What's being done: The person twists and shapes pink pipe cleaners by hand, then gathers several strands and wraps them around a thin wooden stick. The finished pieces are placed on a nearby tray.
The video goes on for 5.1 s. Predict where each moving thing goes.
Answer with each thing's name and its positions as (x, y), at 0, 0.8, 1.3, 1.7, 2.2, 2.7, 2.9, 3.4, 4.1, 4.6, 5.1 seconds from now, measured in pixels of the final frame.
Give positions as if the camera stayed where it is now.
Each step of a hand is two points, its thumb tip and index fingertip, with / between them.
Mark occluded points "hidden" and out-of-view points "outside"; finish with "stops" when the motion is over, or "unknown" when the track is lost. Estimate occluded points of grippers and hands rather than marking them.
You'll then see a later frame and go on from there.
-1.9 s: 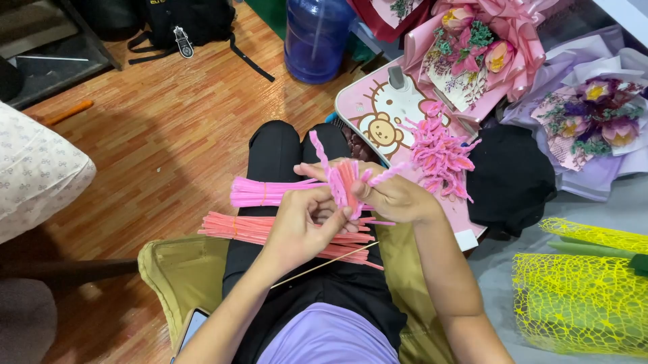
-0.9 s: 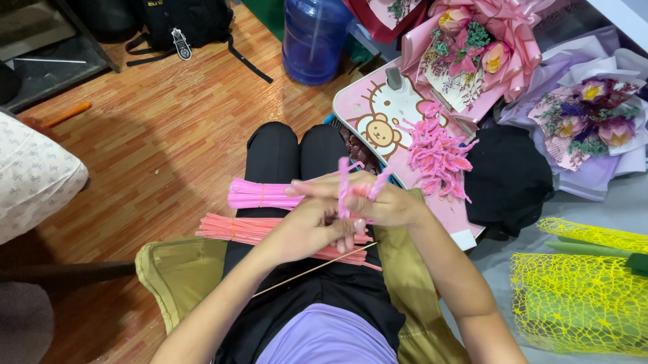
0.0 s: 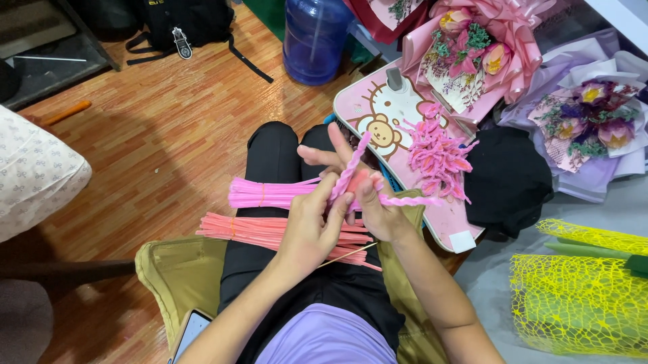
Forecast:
pink and coral pipe cleaner petal: (358, 182) (378, 192) (385, 194) (388, 195) (394, 196) (394, 196) (390, 184) (366, 172) (382, 183) (385, 194) (345, 190)
left hand: (351, 195)/(351, 200) (363, 201)/(356, 230) (364, 221)/(349, 201) (369, 210)/(359, 189) (361, 203)/(362, 198) (368, 207)/(365, 208) (359, 195)/(368, 198) (340, 188)/(346, 200) (358, 195)/(363, 190) (360, 213)/(361, 217) (337, 176)/(338, 185)
right hand: (364, 179)/(326, 128) (373, 174)/(310, 168) (403, 162)/(332, 148) (407, 164)/(339, 144) (414, 165)/(350, 143) (413, 167)/(343, 147) (413, 174)/(344, 131) (383, 179)/(328, 131) (360, 179)/(313, 152) (380, 187)/(316, 166) (371, 173)/(346, 175)

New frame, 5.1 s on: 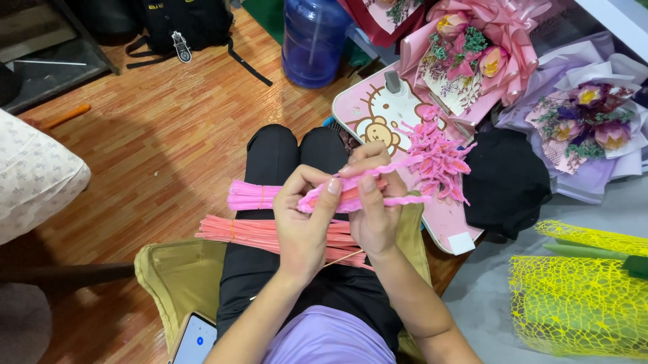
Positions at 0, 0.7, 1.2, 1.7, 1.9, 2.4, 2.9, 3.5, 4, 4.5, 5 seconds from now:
pink and coral pipe cleaner petal: (344, 191) (323, 178) (332, 179) (332, 185) (327, 189) (318, 182) (318, 178) (323, 181) stops
left hand: (336, 178)/(337, 187) (314, 169)/(315, 168) (332, 172)/(330, 173) (336, 177)/(332, 173) (330, 176)/(339, 168) (314, 169)/(320, 164) (308, 170)/(315, 163) (316, 176)/(322, 169) (323, 171)/(331, 175) (315, 176)/(318, 171) (318, 170)/(322, 168)
right hand: (370, 174)/(345, 176) (337, 194)/(356, 162) (350, 177)/(354, 158) (353, 176)/(349, 166) (350, 178)/(350, 169) (334, 187)/(351, 168) (325, 189)/(340, 161) (331, 182)/(342, 172) (336, 177)/(345, 169) (335, 173)/(337, 162) (333, 172)/(339, 168)

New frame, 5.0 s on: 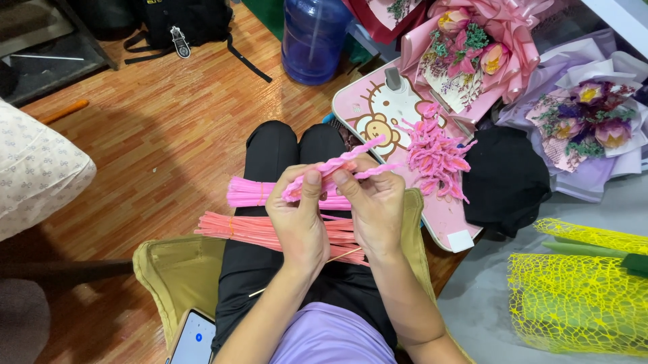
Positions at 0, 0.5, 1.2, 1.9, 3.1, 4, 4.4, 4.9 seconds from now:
pink and coral pipe cleaner petal: (324, 177) (326, 179) (311, 180) (315, 181) (285, 173) (308, 178) (306, 179) (313, 181)
left hand: (318, 168)/(322, 166) (328, 168)/(328, 172) (313, 167)/(317, 165) (328, 170)/(328, 171) (306, 157)/(303, 156) (316, 169)/(317, 163) (317, 167)/(313, 161) (333, 170)/(328, 166)
right hand: (333, 170)/(339, 166) (333, 170)/(338, 166) (325, 186)/(341, 152) (334, 179)/(345, 165) (344, 180)/(350, 168) (325, 179)/(333, 173) (329, 178)/(339, 161) (344, 167)/(342, 163)

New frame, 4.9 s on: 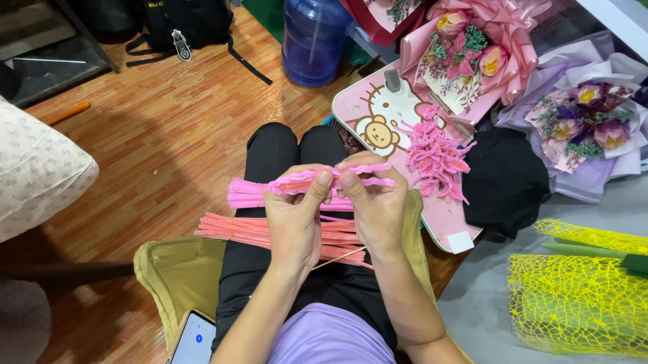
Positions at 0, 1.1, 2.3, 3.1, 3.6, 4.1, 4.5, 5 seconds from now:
pink and coral pipe cleaner petal: (312, 182) (296, 171) (276, 164) (280, 176) (288, 179) (294, 184) (286, 191) (286, 184)
left hand: (332, 171)/(327, 167) (326, 162)/(320, 164) (301, 147)/(293, 152) (302, 169)/(298, 174) (298, 173)/(303, 183) (310, 180)/(312, 188) (308, 176)/(304, 186) (302, 173)/(300, 184)
right hand: (343, 168)/(341, 164) (343, 164)/(340, 175) (301, 160)/(300, 167) (300, 168)/(307, 174) (302, 178)/(305, 178) (316, 180)/(312, 178) (308, 185)/(308, 187) (304, 193)/(317, 182)

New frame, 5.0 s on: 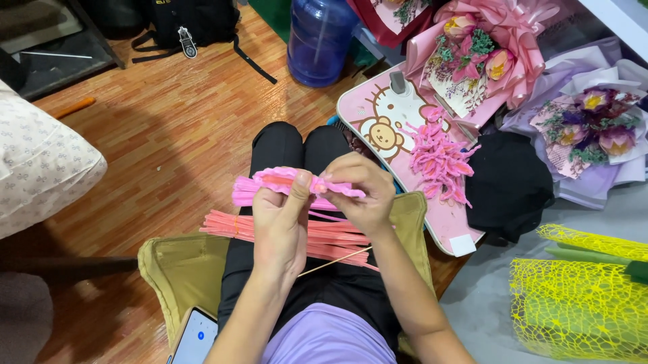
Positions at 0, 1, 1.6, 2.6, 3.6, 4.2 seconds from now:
pink and coral pipe cleaner petal: (294, 182) (286, 199) (306, 179) (346, 183) (346, 186) (336, 177)
left hand: (310, 171)/(307, 182) (321, 181)/(311, 187) (329, 183)/(333, 175) (341, 205)/(329, 217) (337, 189)/(337, 192) (322, 184)/(324, 189)
right hand: (311, 191)/(324, 181) (320, 185)/(320, 176) (322, 182)/(324, 187) (328, 180)/(320, 183) (325, 176)/(312, 176) (330, 170)/(306, 166)

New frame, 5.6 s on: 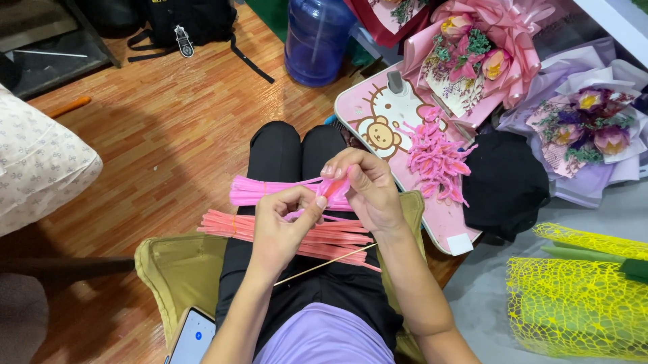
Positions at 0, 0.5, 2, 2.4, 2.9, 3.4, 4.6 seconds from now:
left hand: (327, 196)/(327, 209) (314, 194)/(315, 204) (314, 192)/(320, 194) (319, 197)/(319, 202) (323, 198)/(322, 209) (325, 198)/(325, 208) (335, 203)/(336, 214)
right hand: (353, 164)/(339, 178) (338, 166)/(320, 157) (316, 187)/(314, 184) (316, 194)/(317, 189) (319, 196)/(312, 186) (332, 188)/(320, 189) (354, 188)/(346, 194)

